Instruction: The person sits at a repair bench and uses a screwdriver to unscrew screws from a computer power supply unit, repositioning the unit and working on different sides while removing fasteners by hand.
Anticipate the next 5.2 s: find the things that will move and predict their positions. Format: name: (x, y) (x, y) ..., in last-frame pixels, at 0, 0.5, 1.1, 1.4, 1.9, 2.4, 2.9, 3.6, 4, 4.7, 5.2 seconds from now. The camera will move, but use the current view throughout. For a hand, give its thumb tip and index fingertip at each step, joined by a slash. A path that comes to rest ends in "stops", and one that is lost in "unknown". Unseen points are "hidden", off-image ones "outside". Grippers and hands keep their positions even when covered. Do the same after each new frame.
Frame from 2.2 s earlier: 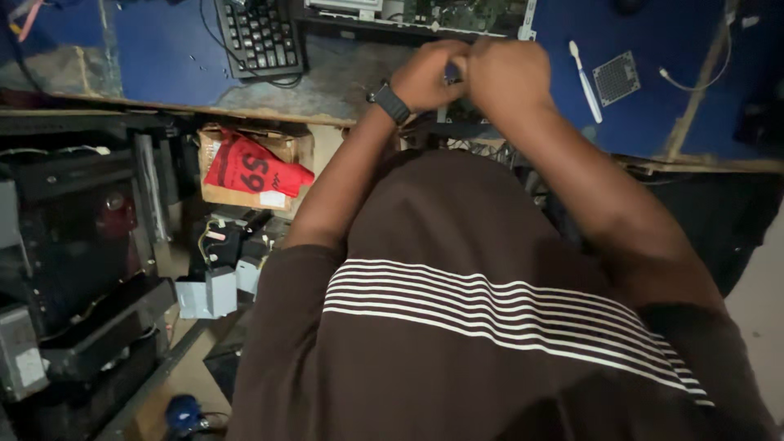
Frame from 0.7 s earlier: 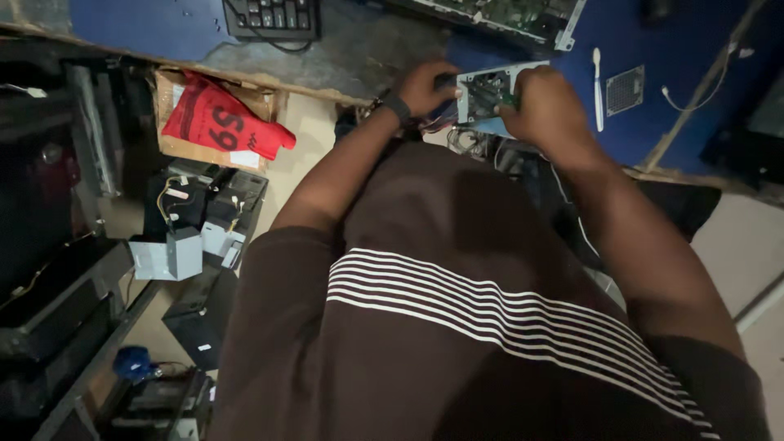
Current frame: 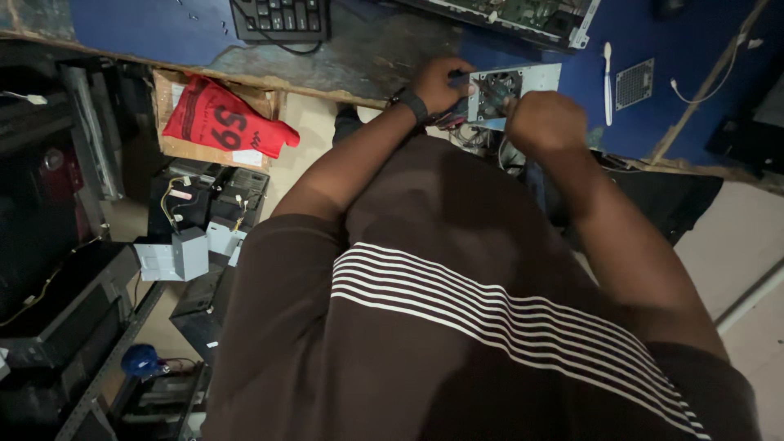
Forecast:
silver power supply unit with fan: (512, 93) (497, 96) (503, 84) (509, 87) (493, 90) (493, 89) (494, 88) (507, 85) (505, 86) (500, 85) (497, 86)
green-handled screwdriver: (503, 103) (499, 97) (493, 89) (499, 93) (484, 83) (492, 79) (494, 82) (497, 88) (499, 88) (497, 81) (495, 80)
right hand: (508, 100)/(525, 117) (518, 94)/(520, 88) (494, 99)/(511, 90) (507, 104)/(527, 109) (508, 104)/(504, 98) (516, 94)/(513, 85) (519, 94)/(508, 75) (509, 87)/(523, 80) (527, 106)/(509, 80) (524, 100)/(514, 86) (511, 94)/(521, 73)

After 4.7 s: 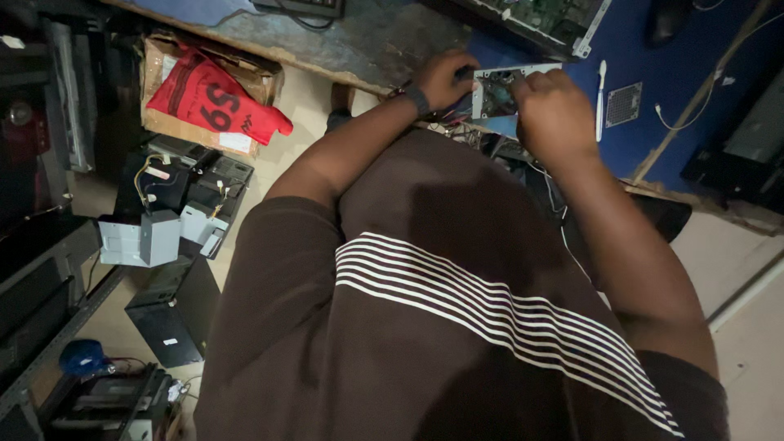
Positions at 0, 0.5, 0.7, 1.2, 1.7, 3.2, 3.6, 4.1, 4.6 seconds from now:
green-handled screwdriver: (507, 87) (506, 85) (504, 80) (525, 95) (544, 108) (512, 132) stops
left hand: (480, 83)/(483, 64) (484, 81)/(485, 62) (484, 81)/(484, 62) (481, 77)/(482, 73) (467, 65)/(470, 59) (454, 78)/(463, 66) (458, 82)/(466, 72) (462, 83)/(473, 74) (457, 98)/(466, 92)
right hand: (531, 107)/(523, 93) (520, 99)/(531, 81) (527, 101)/(528, 91) (535, 86)/(539, 82) (566, 127)/(571, 116) (515, 155)/(525, 145) (512, 152)/(522, 139) (518, 148)/(524, 136) (524, 147)/(525, 137)

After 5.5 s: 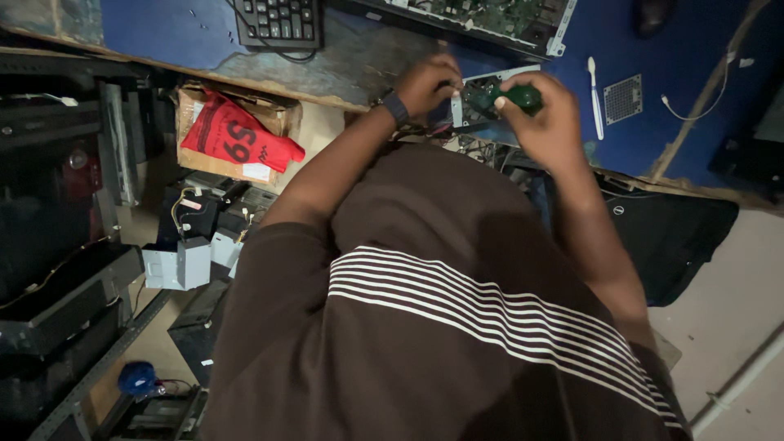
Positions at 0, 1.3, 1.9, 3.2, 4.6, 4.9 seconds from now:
green-handled screwdriver: (505, 96) (482, 92) (483, 90) (492, 101) (480, 97) (479, 93)
right hand: (500, 102)/(506, 89) (472, 102)/(483, 83) (474, 98)/(495, 79) (488, 102)/(504, 87) (471, 102)/(498, 92) (467, 98)/(492, 84)

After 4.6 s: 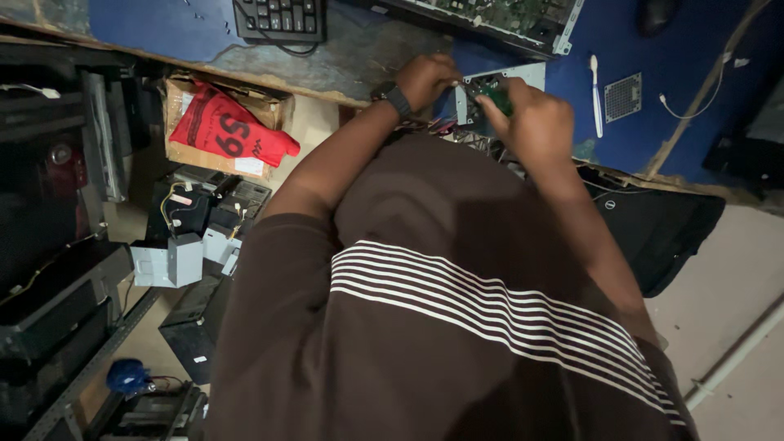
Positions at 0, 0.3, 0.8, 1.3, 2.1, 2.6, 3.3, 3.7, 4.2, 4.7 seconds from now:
green-handled screwdriver: (490, 97) (489, 93) (486, 97) (463, 106) (443, 104) (461, 104) (447, 98) (449, 126) (453, 166) (445, 151)
left hand: (456, 80)/(464, 78) (454, 83)/(464, 81) (448, 85)/(457, 81) (427, 83)/(437, 82) (396, 52)/(401, 47) (386, 49)/(397, 43) (382, 45)/(393, 42) (380, 72)/(390, 68) (396, 89)/(405, 85) (392, 110)/(402, 105)
right hand: (480, 102)/(507, 92) (477, 98)/(502, 85) (477, 95)/(504, 97) (456, 106)/(478, 100) (442, 110)/(460, 108) (484, 120)/(488, 119) (481, 114)/(479, 113) (482, 135)/(475, 137) (465, 179)/(451, 182) (465, 160)/(460, 162)

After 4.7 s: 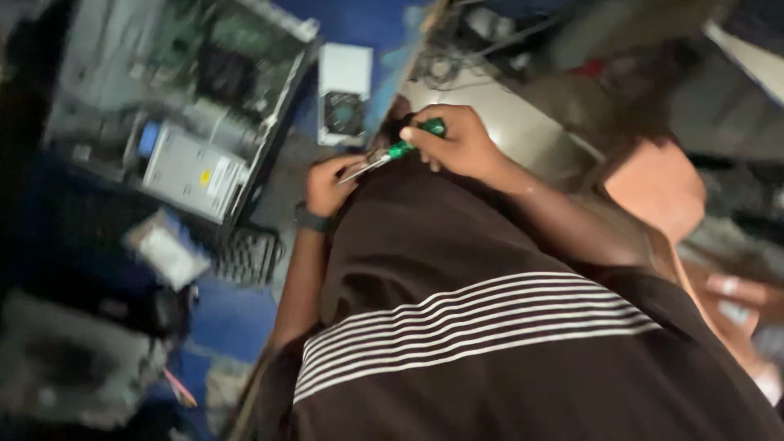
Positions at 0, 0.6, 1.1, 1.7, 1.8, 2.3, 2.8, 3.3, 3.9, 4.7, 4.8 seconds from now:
green-handled screwdriver: (394, 152) (372, 142) (363, 155) (361, 154) (361, 153) (359, 163) (354, 170) (338, 137) (326, 135) (306, 156) (305, 155)
left hand: (362, 168)/(361, 157) (340, 178)/(335, 169) (333, 187)/(329, 181) (335, 186)/(332, 182) (335, 186)/(331, 181) (337, 188)/(333, 182) (338, 178)/(334, 168) (330, 143)/(328, 137) (330, 136)/(327, 130) stops
right hand: (408, 136)/(412, 135) (383, 121)/(390, 120) (372, 135)/(379, 133) (360, 130)/(377, 135) (361, 128)/(376, 131) (371, 154)/(369, 142) (369, 171)/(361, 154) (341, 147)/(335, 128) (330, 144)/(318, 126) (311, 166)/(299, 149) (314, 165)/(300, 150)

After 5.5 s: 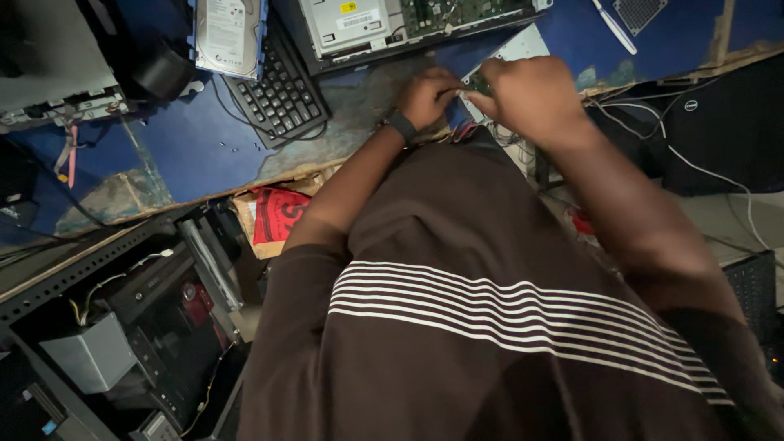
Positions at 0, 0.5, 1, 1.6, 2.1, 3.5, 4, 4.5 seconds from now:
green-handled screwdriver: (478, 83) (485, 76) (516, 95) (535, 112) (574, 99) (594, 116) (575, 134) (589, 139)
left hand: (456, 90)/(463, 84) (446, 88)/(458, 74) (388, 111)/(390, 101) (424, 89)/(431, 83) (441, 74)/(442, 64) (498, 114)/(492, 106) (506, 118)/(503, 115) (515, 124)/(512, 110)
right hand: (470, 99)/(495, 82) (464, 70)/(502, 79) (511, 91)/(522, 89) (565, 116)/(559, 114) (607, 100)/(596, 99) (634, 113)/(616, 108) (598, 138)/(591, 138) (610, 134)/(609, 152)

